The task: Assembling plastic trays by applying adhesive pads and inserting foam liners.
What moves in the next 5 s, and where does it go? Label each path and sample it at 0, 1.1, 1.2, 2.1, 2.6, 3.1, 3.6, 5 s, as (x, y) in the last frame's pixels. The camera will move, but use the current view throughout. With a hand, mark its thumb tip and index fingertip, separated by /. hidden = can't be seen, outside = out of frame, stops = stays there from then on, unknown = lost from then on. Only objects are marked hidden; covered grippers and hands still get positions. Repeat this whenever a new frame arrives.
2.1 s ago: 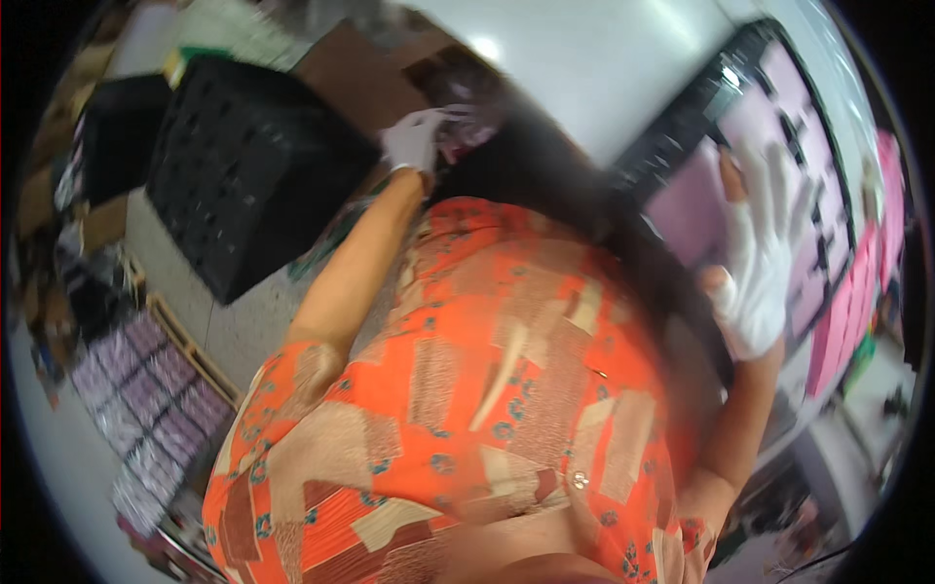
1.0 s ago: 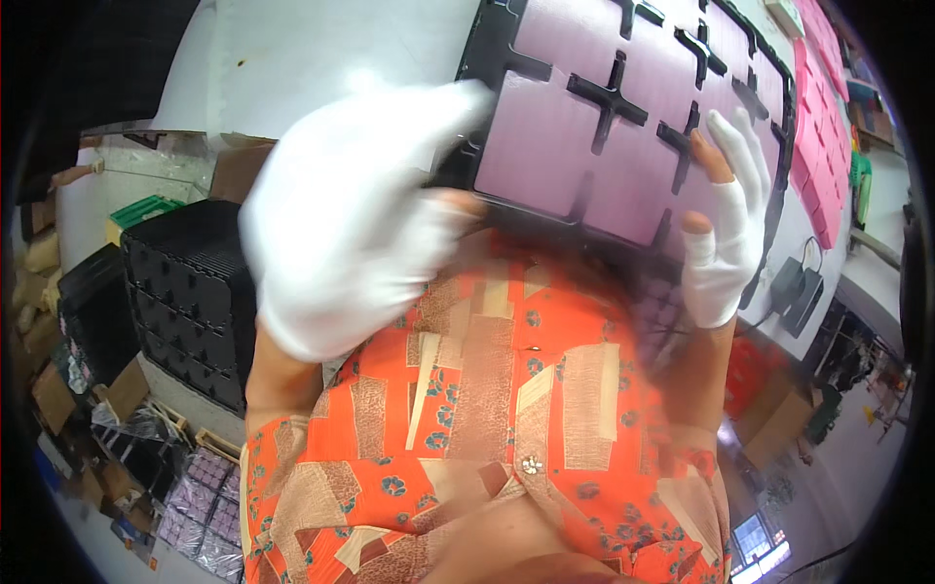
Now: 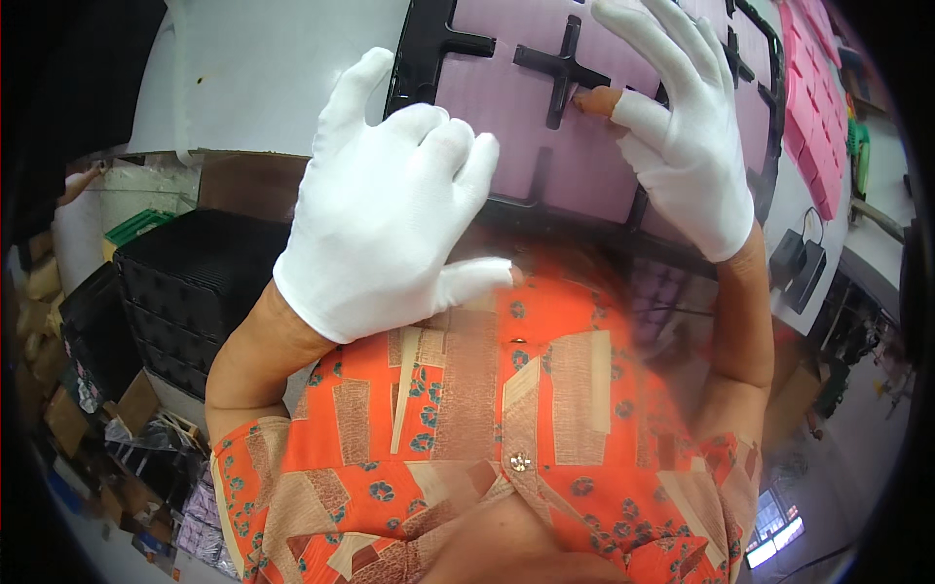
small pink scrap: hidden hidden hidden (591, 121) (585, 162) stops
left hand: (458, 253)/(489, 150) (502, 177)/(517, 137) (496, 165)/(513, 130) (543, 241)/(559, 170) (510, 195)/(532, 139) (474, 125)/(488, 67) (505, 91)/(518, 9) (370, 283)/(379, 261)
right hand: (621, 121)/(602, 97) (644, 130)/(624, 79) (612, 186)/(612, 127) (639, 130)/(633, 113) (628, 153)/(639, 159) (595, 124)/(610, 114) (473, 282)/(463, 280) (485, 342)/(456, 321)

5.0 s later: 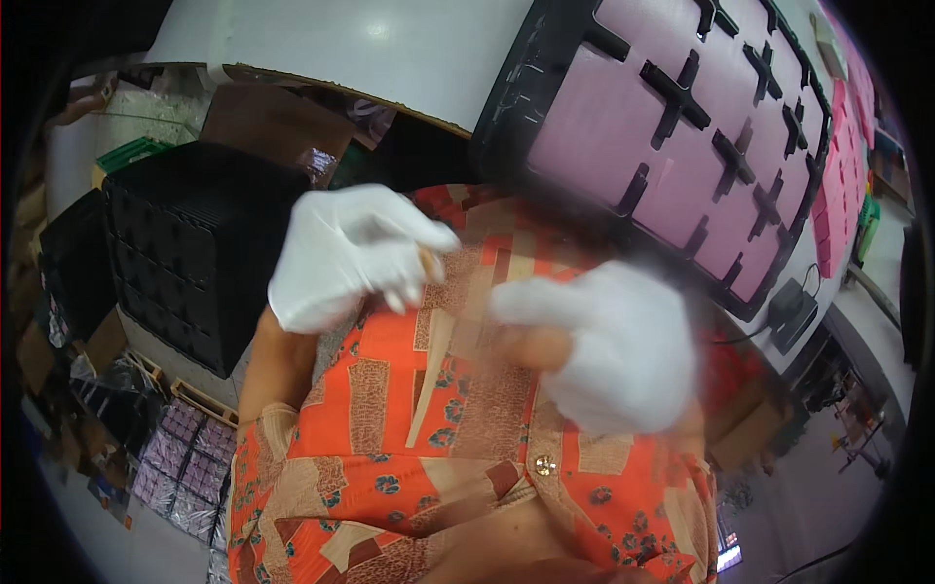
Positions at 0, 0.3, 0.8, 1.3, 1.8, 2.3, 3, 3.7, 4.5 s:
left hand: (423, 251)/(434, 227) (317, 160)/(308, 131) (424, 91)/(443, 22) (576, 158)/(632, 17) (568, 129)/outside (706, 205)/(761, 142) (755, 111)/(784, 70) (618, 244)/(686, 148) (529, 146)/(566, 117)
right hand: (551, 339)/(534, 314) (630, 198)/(658, 95) (590, 264)/(599, 140) (701, 211)/(715, 119) (721, 206)/(762, 188) (759, 225)/(777, 213) (725, 199)/(768, 191) (734, 197)/(744, 187) (764, 220)/(773, 213)

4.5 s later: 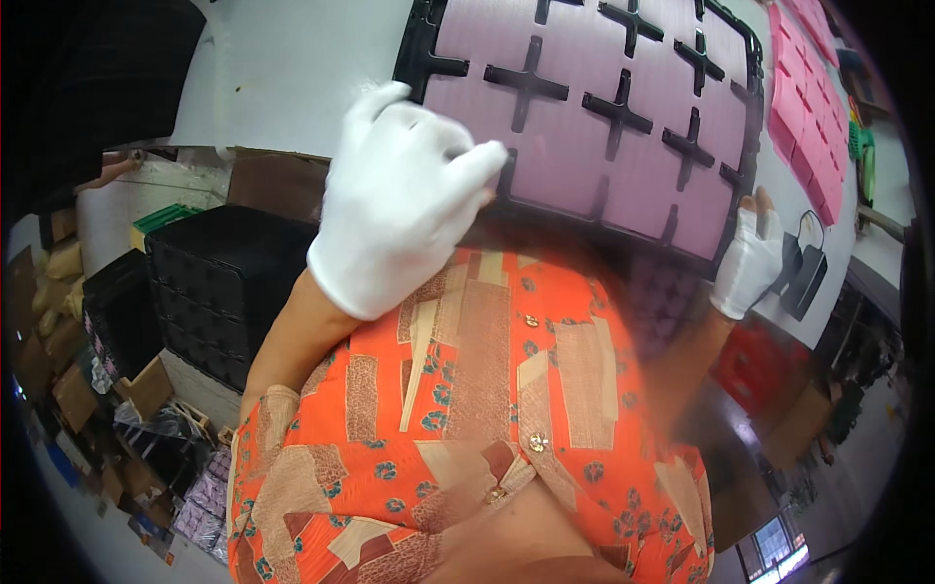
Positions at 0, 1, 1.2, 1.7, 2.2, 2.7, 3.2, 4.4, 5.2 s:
black tray with pink foam liner: (599, 95) (599, 95) (599, 95) (599, 95) (599, 95) (608, 89) (616, 81) (752, 438) (660, 325)
left hand: (474, 190)/(489, 162) (271, 213)/(263, 207) (352, 202)/(346, 205) (382, 227)/(379, 222) (477, 267)/(491, 254) (310, 188)/(302, 178) (439, 110)/(419, 76) (791, 3)/outside outside
right hand: (748, 199)/(759, 190) (714, 199)/(734, 181) (574, 172)/(570, 142) (562, 148)/(562, 141) (520, 293)/(502, 274) (747, 185)/(761, 184) (737, 184)/(753, 172) (706, 455)/(712, 441) (594, 359)/(598, 362)

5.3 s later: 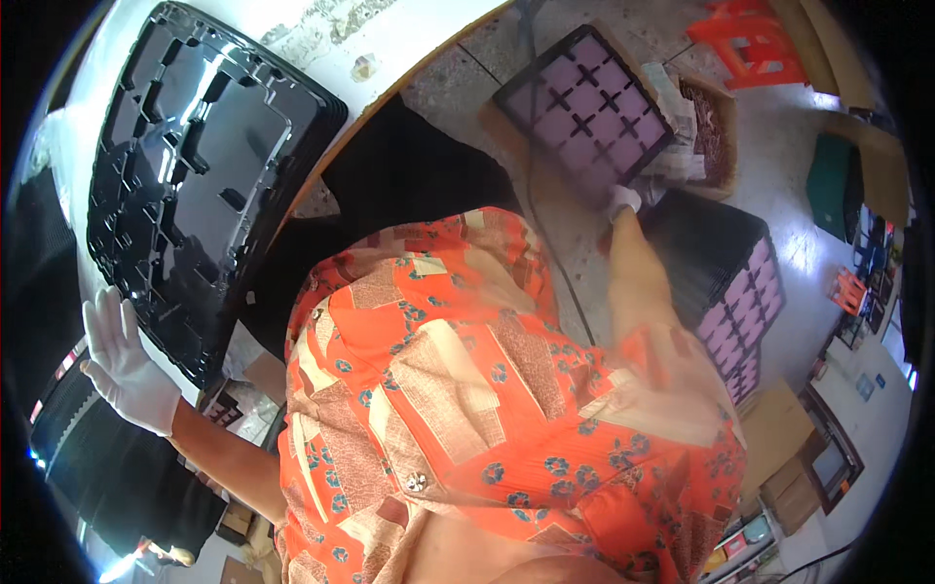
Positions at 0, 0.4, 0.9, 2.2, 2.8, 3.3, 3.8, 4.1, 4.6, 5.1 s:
black tray with pink foam liner: (587, 114) (595, 118) (249, 284) stops
white strip of adhesive pads: (115, 446) (115, 446) (115, 446) (115, 446) (129, 415) (155, 441) (175, 355) (170, 314) (177, 319) (182, 372)
small white adhesive pad: hidden hidden hidden hidden hidden hidden hidden hidden (186, 386) (158, 328)
left hand: (80, 356)/(94, 305) (97, 366)/(107, 312) (100, 358)/(105, 319) (121, 430)/(124, 431) (164, 372)/(164, 371) (194, 408)/(193, 398) (210, 405)/(195, 397) (215, 405)/(204, 394) (177, 390)/(184, 385) (189, 403)/(193, 396)
right hand: (604, 189)/(614, 184) (611, 206)/(615, 207) (562, 179)/(564, 179) (395, 106)/(403, 101) (427, 162)/(464, 144) (178, 398)/(216, 362) (184, 418)/(182, 399) (181, 402)/(185, 393) (187, 375)/(180, 373) (150, 314)/(145, 318)

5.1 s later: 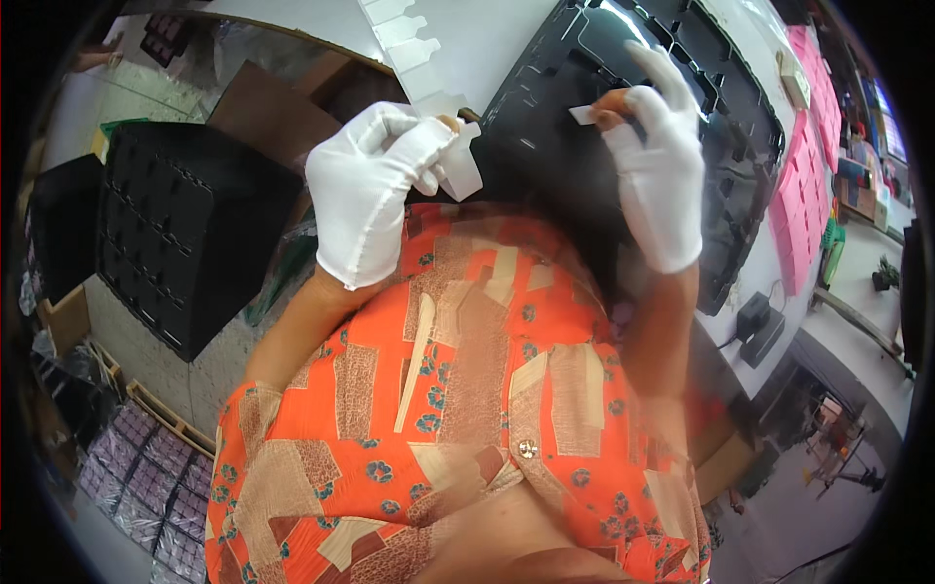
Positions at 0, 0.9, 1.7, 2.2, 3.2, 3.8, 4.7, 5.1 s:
white strip of adhesive pads: (416, 66) (450, 55) (439, 36) outside outside outside (634, 56) outside
small white adhesive pad: hidden hidden (516, 143) (702, 32) outside outside stops
small white adhesive pad: hidden hidden hidden hidden hidden hidden (724, 210) (793, 158)
left hand: (439, 125)/(447, 131) (463, 129)/(471, 139) (480, 102)/(494, 125) (455, 77)/(464, 78) (451, 80)/(462, 99) (489, 82)/(508, 75) (634, 130)/(629, 141) (583, 96)/(569, 122)
right hand: (608, 117)/(611, 108) (589, 112)/(633, 96) (536, 144)/(542, 131) (702, 67)/(710, 63) outside/(681, 2) outside/(728, 2) (649, 227)/(670, 223) (789, 157)/(791, 153)

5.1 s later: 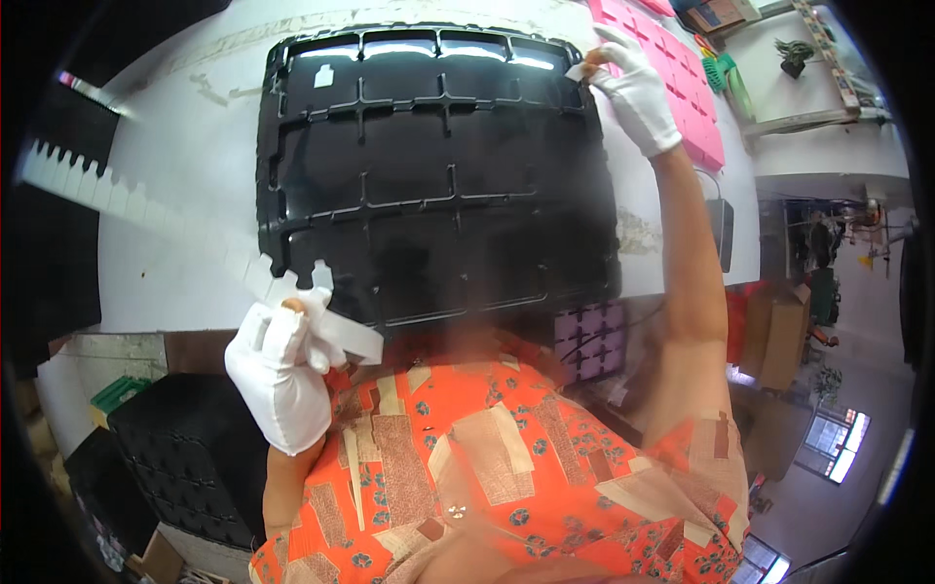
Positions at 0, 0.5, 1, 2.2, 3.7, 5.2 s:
white strip of adhesive pads: (175, 226) (183, 233) (179, 236) (254, 407) (95, 327) (95, 327)
small white adhesive pad: (576, 72) (546, 68) (543, 69) (476, 159) hidden hidden
small white adhesive pad: hidden hidden hidden (404, 323) (573, 227) (576, 242)
left hand: (287, 303)/(315, 302) (290, 309)/(307, 308) (289, 306)/(312, 306) (365, 318)/(368, 331) (142, 363)/(135, 351) (202, 326)/(201, 303)
right hand: (585, 65)/(586, 58) (547, 63)/(552, 55) (540, 69)/(561, 65) (412, 317)/(416, 306) (574, 224)/(603, 213) (582, 239)/(584, 222)

